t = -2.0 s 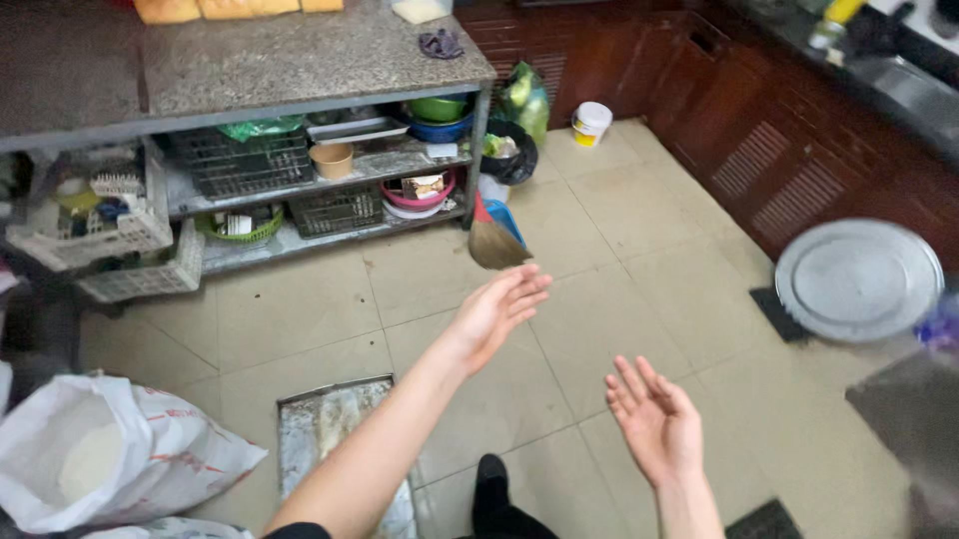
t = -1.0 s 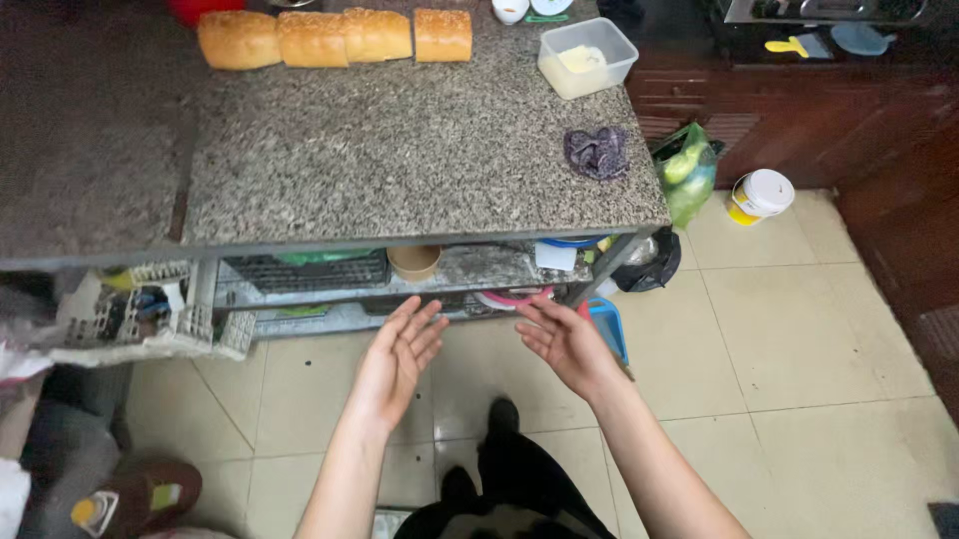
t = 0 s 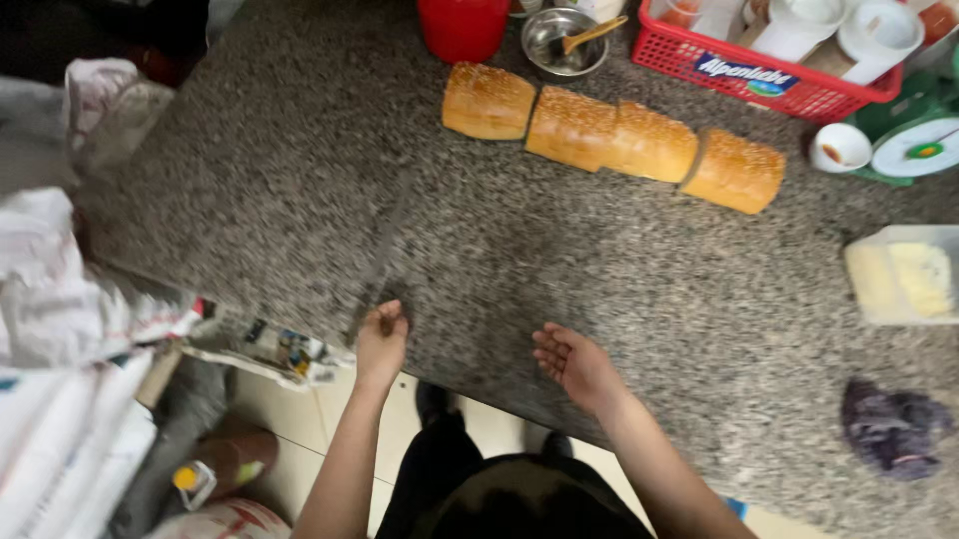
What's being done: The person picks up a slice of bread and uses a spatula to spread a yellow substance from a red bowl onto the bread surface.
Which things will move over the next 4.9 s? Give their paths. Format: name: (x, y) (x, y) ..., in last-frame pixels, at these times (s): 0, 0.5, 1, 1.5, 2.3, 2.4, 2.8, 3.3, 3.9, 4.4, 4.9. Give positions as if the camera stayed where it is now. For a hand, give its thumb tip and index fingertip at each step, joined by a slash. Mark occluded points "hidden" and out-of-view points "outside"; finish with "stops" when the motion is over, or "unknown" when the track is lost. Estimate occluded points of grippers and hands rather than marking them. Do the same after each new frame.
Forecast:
red plastic bucket bowl: (463, 25) (463, 25) (463, 25) (463, 25) (436, 6) (406, 24) (343, 153) (451, 216) (827, 501) (951, 522) (936, 492)
left hand: (401, 315)/(396, 302) (393, 261)/(362, 226) (382, 225)/(348, 174) (385, 207)/(353, 158) (385, 201)/(356, 151) (386, 203)/(356, 155) (243, 171)/(271, 178) (378, 120)/(402, 153) (821, 413)/(801, 439) outside/(942, 448) (852, 404)/(836, 416)
right hand: (563, 330)/(549, 330) (479, 268)/(471, 269) (519, 186)/(510, 182) outside outside/(448, 15) (426, 22)/(425, 32) (396, 131)/(386, 142) (545, 239)/(529, 238) outside outside outside

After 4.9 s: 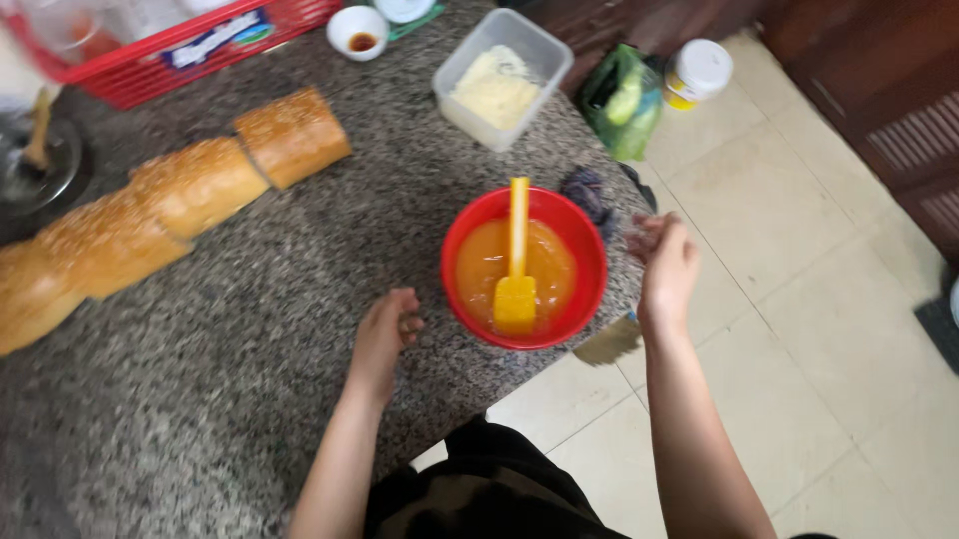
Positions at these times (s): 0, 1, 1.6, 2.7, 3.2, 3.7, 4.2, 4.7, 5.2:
long bread knife: hidden (52, 519) (50, 445) (238, 430) (299, 368) (29, 527) (174, 385) (284, 319) (324, 362)
left hand: (394, 289)/(413, 291) outside (103, 522)/(108, 491) outside (30, 516)/(42, 498) outside (21, 525)/(35, 509) (111, 497)/(123, 484) (162, 477)/(172, 460)
right hand: (679, 216)/(644, 226) (144, 463)/(143, 473) outside/(74, 508) (255, 486)/(239, 468) (312, 418)/(305, 402) outside (149, 435)/(161, 425) (267, 367)/(277, 359) (331, 402)/(336, 397)

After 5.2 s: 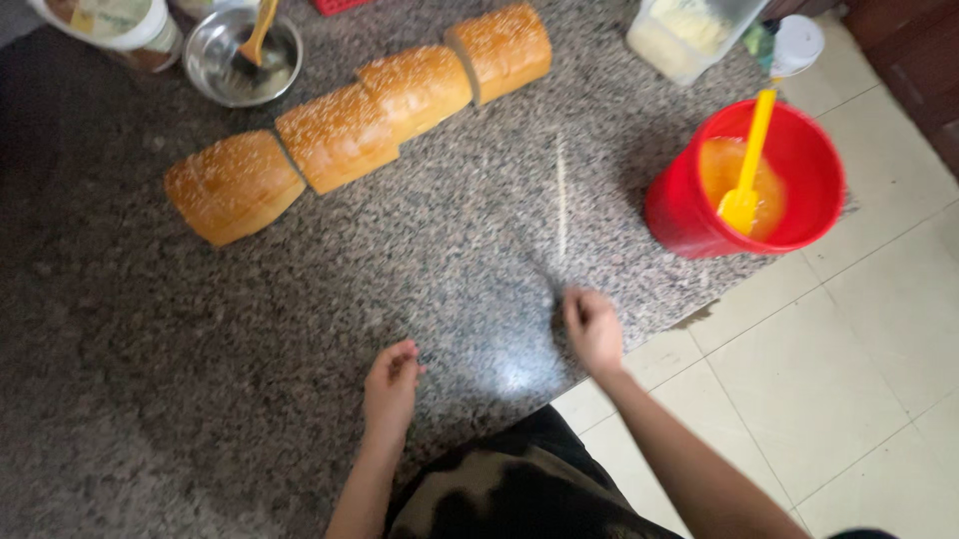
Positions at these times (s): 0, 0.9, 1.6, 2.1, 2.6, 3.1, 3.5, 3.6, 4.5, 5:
long bread knife: (545, 269) (609, 208) (644, 233) (704, 269) (664, 272) (668, 250) (651, 278) (641, 277) outside outside
left hand: (411, 361)/(415, 348) (470, 344)/(468, 332) (642, 245)/(636, 250) (614, 164)/(609, 182) (604, 199)/(601, 222) (665, 250)/(655, 263) (481, 148)/(488, 152) (458, 202)/(460, 208) outside outside
right hand: (569, 302)/(569, 299) (634, 249)/(633, 242) (667, 258)/(652, 252) (736, 301)/(717, 292) (699, 319)/(697, 308) (694, 282)/(680, 277) (686, 312)/(674, 300) (670, 313)/(665, 304) outside outside

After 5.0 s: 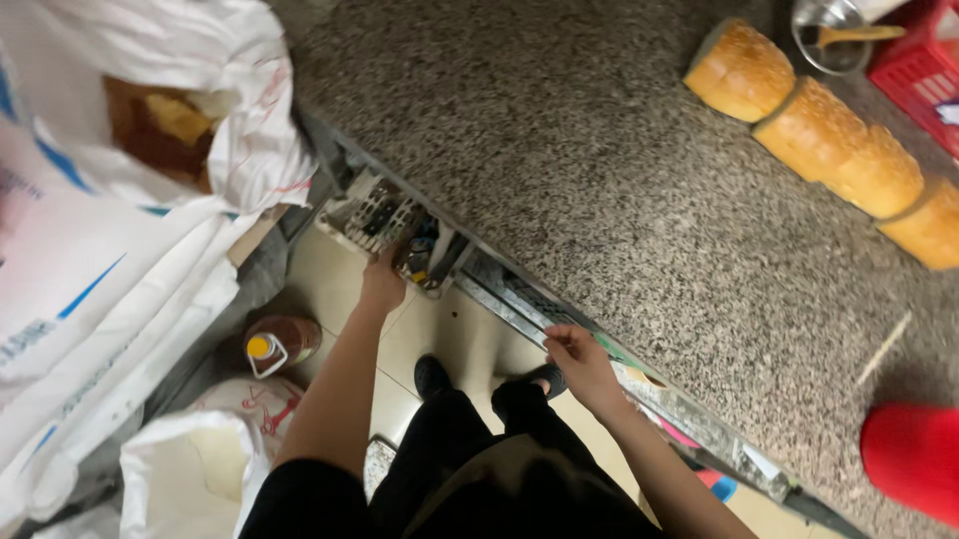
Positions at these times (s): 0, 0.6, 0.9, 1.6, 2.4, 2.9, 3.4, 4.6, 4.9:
slice of sesame bread: (718, 57) (718, 57) (718, 57) (742, 49) (762, 90) (921, 325) outside outside outside
left hand: (396, 265)/(395, 232) (589, 301)/(598, 292) (682, 259)/(687, 253) (777, 52)/(752, 17) (768, 57)/(773, 68) (918, 289)/(918, 314) outside outside outside
right hand: (550, 343)/(548, 334) (672, 333)/(658, 335) (745, 297)/(714, 320) (740, 311)/(729, 313) (762, 285)/(748, 287) (930, 339)/outside outside outside outside

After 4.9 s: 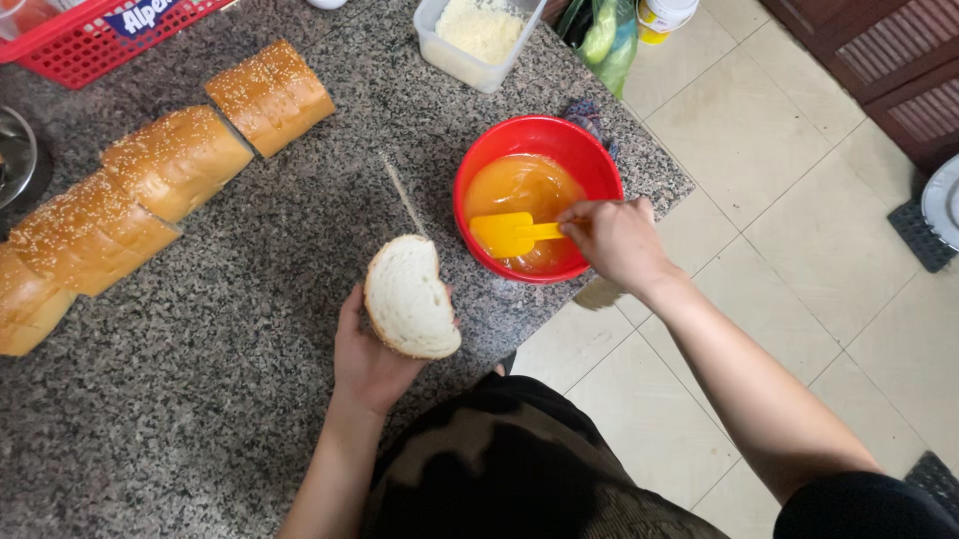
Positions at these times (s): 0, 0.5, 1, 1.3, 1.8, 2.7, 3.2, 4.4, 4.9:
yellow spatula: (529, 234) (565, 197) (508, 284) (488, 256) (494, 190) (475, 260) (494, 249) (508, 242) (461, 231)
slice of sesame bread: (409, 298) (416, 280) (384, 264) (368, 290) (346, 288) (313, 261) (316, 266) (336, 306) (333, 356)
left hand: (360, 284)/(411, 256) (368, 260)/(428, 234) (353, 247)/(407, 220) (339, 256)/(386, 227) (324, 261)/(372, 223) (289, 254)/(346, 211) (290, 253)/(345, 213) (312, 260)/(368, 237) (327, 273)/(385, 261)
right hand: (567, 229)/(567, 227) (606, 230)/(598, 219) (555, 295)/(540, 282) (522, 277)/(511, 259) (524, 225)/(524, 211) (510, 277)/(506, 264) (524, 264)/(517, 252) (528, 258)/(519, 241) (476, 249)/(469, 232)

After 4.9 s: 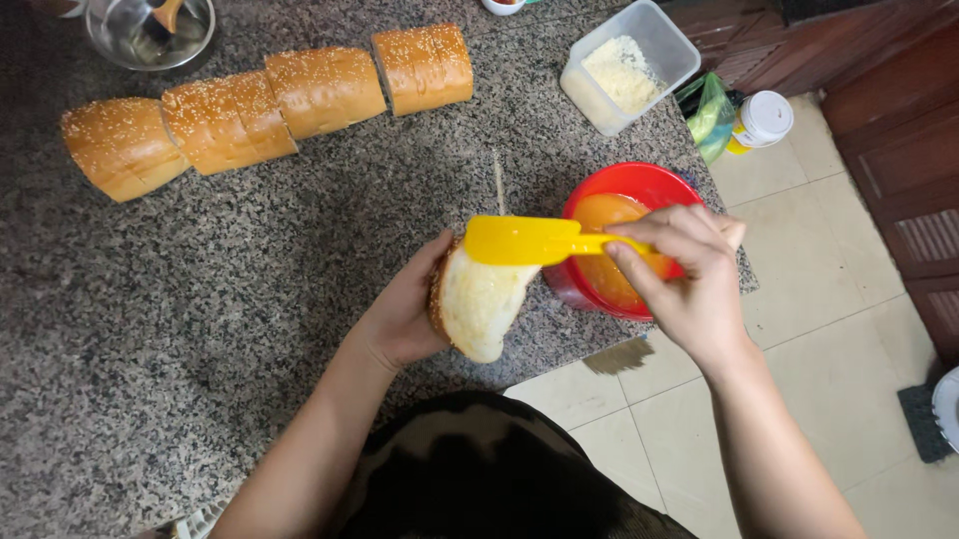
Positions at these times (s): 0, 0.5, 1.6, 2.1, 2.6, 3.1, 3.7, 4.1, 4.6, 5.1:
yellow spatula: (554, 241) (562, 227) (571, 251) (596, 217) (612, 214) (600, 217) (547, 257) (528, 276) (559, 238) (541, 256)
slice of sesame bread: (482, 296) (490, 293) (492, 300) (492, 290) (489, 280) (480, 268) (463, 233) (448, 220) (454, 218) (470, 225)
left hand: (455, 230)/(507, 238) (459, 232)/(506, 237) (475, 236)/(522, 262) (470, 237)/(514, 256) (459, 231)/(507, 240) (447, 225)/(496, 227) (415, 208)/(464, 196) (400, 197)/(450, 181) (404, 196)/(459, 175) (430, 203)/(486, 177)
right hand: (612, 253)/(612, 236) (612, 246)/(616, 231) (626, 255)/(624, 237) (645, 232)/(647, 215) (655, 237)/(661, 226) (640, 241)/(647, 230) (596, 277)/(594, 264) (581, 297)/(578, 287) (615, 273)/(611, 253) (599, 281)/(594, 265)

